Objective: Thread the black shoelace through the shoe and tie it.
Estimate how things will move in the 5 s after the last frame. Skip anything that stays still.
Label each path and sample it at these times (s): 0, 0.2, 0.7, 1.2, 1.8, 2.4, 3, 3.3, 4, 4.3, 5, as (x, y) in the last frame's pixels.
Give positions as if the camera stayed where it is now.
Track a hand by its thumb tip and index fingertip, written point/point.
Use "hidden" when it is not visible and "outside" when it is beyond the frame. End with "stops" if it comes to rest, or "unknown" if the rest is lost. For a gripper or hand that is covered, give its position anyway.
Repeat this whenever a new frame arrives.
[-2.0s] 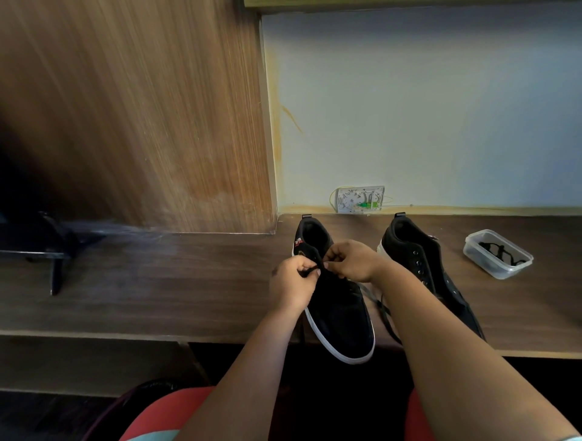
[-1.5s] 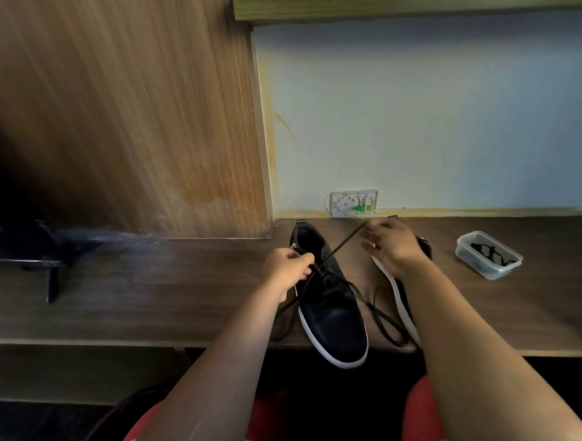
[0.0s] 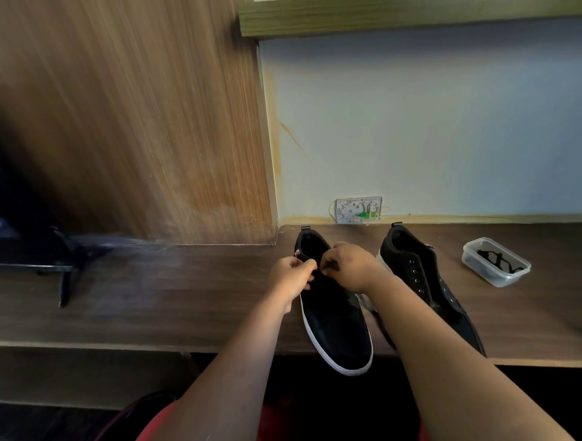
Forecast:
black shoelace: (331, 286) (335, 283) (337, 285) (337, 290) (343, 292) (334, 300) stops
left hand: (313, 263)/(313, 270) (314, 263)/(314, 272) (315, 262)/(310, 270) (304, 277)/(307, 281) (322, 285)/(316, 288) (318, 295)/(318, 289) (326, 285)/(319, 289) (318, 291)/(319, 289) (313, 278)/(312, 285) (312, 279)/(317, 286) (320, 282)/(317, 283)
right hand: (325, 268)/(320, 267) (344, 242)/(344, 244) (346, 260)/(329, 238) (341, 263)/(333, 262) (349, 270)/(342, 269) (332, 299)/(329, 289) (335, 271)/(326, 268) (331, 287)/(319, 277) (324, 280)/(325, 287) (333, 263)/(333, 274) (330, 292)/(331, 284)

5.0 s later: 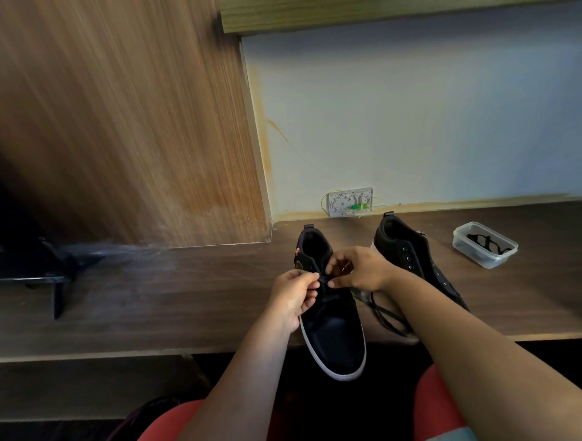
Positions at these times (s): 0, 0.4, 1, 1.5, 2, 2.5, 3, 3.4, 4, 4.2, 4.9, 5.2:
black shoelace: (334, 292) (338, 287) (339, 286) (338, 285) (343, 276) (335, 275) (323, 273) (322, 279) (321, 282) (320, 281) (334, 284) (334, 285)
left hand: (317, 275)/(315, 276) (324, 284)/(317, 277) (326, 277)/(325, 274) (314, 260)/(325, 244) (341, 229)/(344, 241) (307, 231)/(305, 242) (264, 229)/(268, 243) (311, 244)/(319, 251) (307, 256)/(310, 255) (304, 256)/(305, 258) (320, 258)/(321, 264) (321, 257)/(322, 260)
right hand: (328, 284)/(328, 276) (336, 262)/(336, 262) (342, 256)/(335, 256) (336, 253)/(340, 263) (333, 213)/(338, 238) (350, 223)/(355, 243) (341, 231)/(347, 249) (316, 243)/(319, 239) (315, 253)/(311, 250) (317, 245)/(313, 249) (329, 259)/(332, 249) (331, 254)/(329, 251)

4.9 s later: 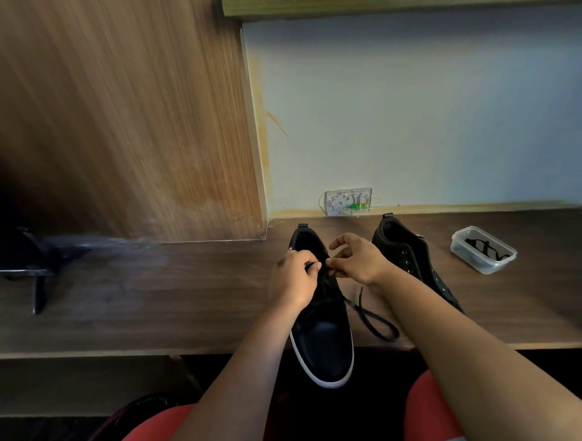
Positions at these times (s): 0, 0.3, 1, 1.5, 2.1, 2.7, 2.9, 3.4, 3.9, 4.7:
black shoelace: (330, 286) (331, 287) (328, 283) (328, 281) (329, 278) (327, 282) (327, 283) (324, 290) (348, 268) (339, 274)
left hand: (317, 259)/(318, 265) (318, 258)/(319, 261) (296, 257)/(310, 254) (309, 271)/(305, 253) (299, 253)/(303, 263) (300, 271)/(301, 269) (298, 272)/(304, 264) (309, 264)/(314, 256) (328, 231)/(338, 246) (316, 233)/(320, 250)
right hand: (327, 260)/(330, 250) (329, 256)/(327, 252) (347, 247)/(350, 251) (337, 247)/(354, 221) (381, 233)/(385, 236) (344, 263)/(347, 263) (345, 262)/(346, 262) (323, 285)/(330, 283) (360, 220)/(366, 231) (343, 236)/(342, 247)

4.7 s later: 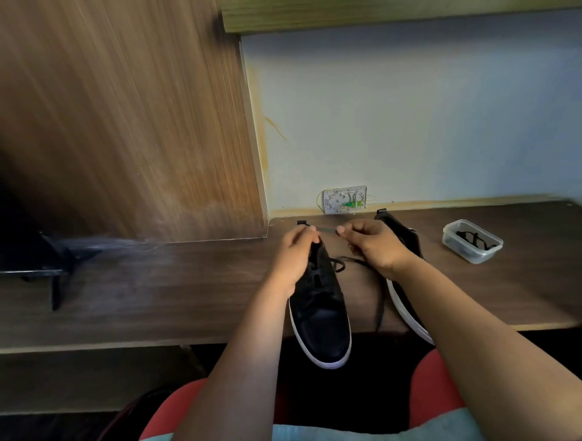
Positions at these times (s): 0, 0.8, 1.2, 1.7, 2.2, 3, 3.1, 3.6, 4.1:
black shoelace: (335, 264) (329, 264) (321, 270) (313, 277) (311, 276) (306, 273) (304, 270) (308, 275) (303, 271)
left hand: (313, 227)/(317, 242) (286, 255)/(286, 258) (309, 253)/(301, 264) (297, 262)/(299, 263) (293, 265)/(298, 265) (278, 252)/(283, 254) (249, 243)/(253, 243) (292, 257)/(291, 254) (255, 248)/(255, 248)
right hand: (338, 229)/(337, 239) (392, 168)/(383, 175) (319, 246)/(310, 251) (313, 259)/(306, 261) (309, 262)/(305, 259) (308, 259)/(306, 263) stops

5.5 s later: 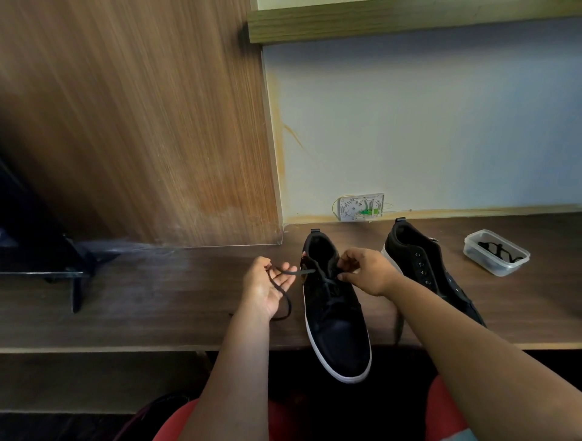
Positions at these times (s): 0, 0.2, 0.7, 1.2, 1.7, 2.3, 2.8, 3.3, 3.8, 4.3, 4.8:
black shoelace: (317, 279) (324, 282) (331, 279) (333, 283) (331, 283) (333, 284) (337, 284) (351, 285) (336, 291) (345, 291) (345, 282)
left hand: (271, 261)/(276, 264) (293, 257)/(291, 264) (300, 268)/(299, 278) (316, 259)/(317, 271) (317, 265)/(321, 272) (316, 266)/(313, 274) (318, 268)/(323, 275) (332, 265)/(334, 280) (342, 257)/(340, 268) (328, 257)/(337, 256) (338, 253)/(339, 245)
right hand: (340, 277)/(341, 270) (341, 270)/(342, 269) (356, 253)/(357, 257) (343, 253)/(336, 248) (330, 265)/(328, 267) (355, 257)/(356, 257) (353, 254)/(355, 265) (353, 257)/(356, 262) (324, 280)/(325, 283) (369, 251)/(355, 251) (348, 243)/(350, 246)

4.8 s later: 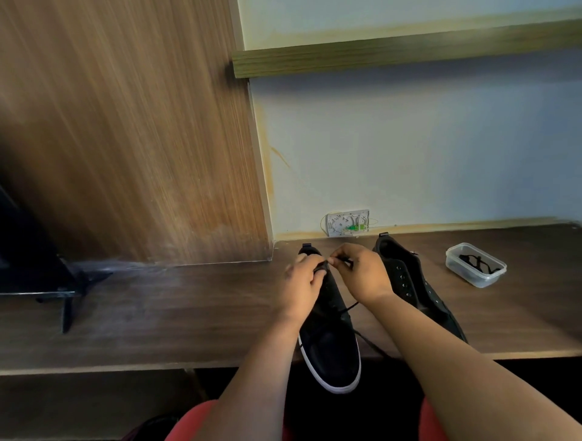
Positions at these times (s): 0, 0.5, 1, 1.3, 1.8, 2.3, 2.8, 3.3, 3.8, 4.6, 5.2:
black shoelace: (328, 296) (319, 298) (330, 286) (323, 295) (320, 286) (321, 292) (319, 300) (320, 305) (329, 305) (330, 299) (322, 300)
left hand: (320, 267)/(322, 259) (316, 271)/(322, 276) (307, 266)/(315, 273) (320, 274)/(325, 281) (268, 287)/(272, 296) (311, 278)/(307, 277) (305, 293)/(304, 302) (316, 272)/(314, 293) (306, 285)/(313, 285) (317, 273)/(321, 269) (320, 274)/(321, 275)
right hand: (331, 258)/(332, 260) (315, 288)/(320, 286) (389, 231)/(387, 256) (321, 283)/(323, 286) (356, 275)/(360, 288) (330, 284)/(334, 282) (329, 290)/(333, 307) (311, 290)/(319, 305) (345, 291)/(336, 286) (328, 263)/(333, 272) (321, 284)/(325, 284)

